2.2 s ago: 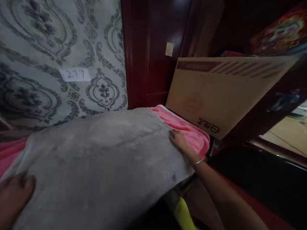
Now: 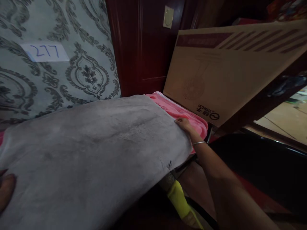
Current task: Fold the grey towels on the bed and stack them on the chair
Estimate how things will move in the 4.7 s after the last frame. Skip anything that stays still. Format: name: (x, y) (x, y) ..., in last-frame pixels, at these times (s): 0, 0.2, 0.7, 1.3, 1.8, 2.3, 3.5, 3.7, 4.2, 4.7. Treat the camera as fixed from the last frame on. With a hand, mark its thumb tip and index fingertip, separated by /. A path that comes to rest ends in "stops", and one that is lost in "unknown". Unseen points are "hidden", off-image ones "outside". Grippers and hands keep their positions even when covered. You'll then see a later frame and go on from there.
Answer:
grey towel: hidden (97, 153) (95, 153) (115, 157) (108, 159) (101, 155) (95, 146) (95, 146) (101, 146) (107, 158)

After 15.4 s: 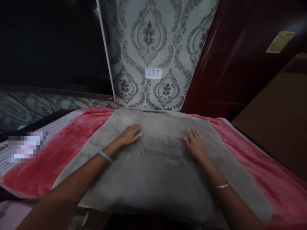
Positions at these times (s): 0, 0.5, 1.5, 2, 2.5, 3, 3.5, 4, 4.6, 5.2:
left hand: (140, 136)/(140, 128) (131, 128)/(130, 123) (124, 120)/(120, 117) unknown
right hand: (185, 138)/(186, 132) (169, 144)/(167, 137) (162, 131)/(162, 125) (199, 125)/(200, 123) (200, 125)/(202, 124) (164, 135)/(164, 130) (164, 135)/(164, 129) (165, 134)/(164, 129) (165, 134)/(166, 129) (137, 150)/(137, 141)

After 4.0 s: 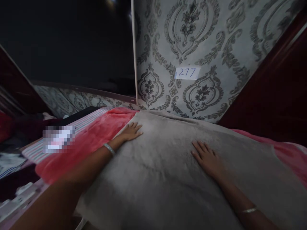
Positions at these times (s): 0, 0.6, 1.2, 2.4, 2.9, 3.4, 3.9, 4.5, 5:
left hand: (142, 131)/(140, 124) (121, 138)/(123, 133) (135, 151)/(136, 139) unknown
right hand: (193, 151)/(192, 142) (194, 151)/(194, 143) (156, 166)/(156, 152) outside (271, 177)/(274, 166) (270, 168)/(269, 162) (256, 158)/(260, 152) (276, 167)/(270, 161) (221, 176)/(217, 161)

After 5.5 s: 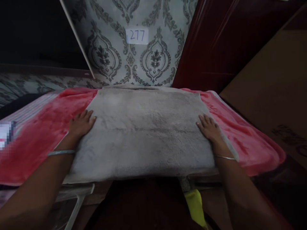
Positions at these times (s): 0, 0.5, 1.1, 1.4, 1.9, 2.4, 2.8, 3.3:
left hand: (96, 116)/(92, 112) (104, 117)/(105, 113) (135, 138)/(138, 127) (90, 129)/(89, 120) (94, 125)/(92, 120) (145, 122)/(148, 116) (144, 120)/(147, 115) (144, 118)/(144, 113)
right hand: (198, 123)/(199, 116) (186, 124)/(187, 117) (166, 137)/(164, 127) (204, 135)/(204, 127) (206, 132)/(208, 127) (150, 124)/(149, 116) (180, 118)/(182, 112) (196, 114)/(199, 108)

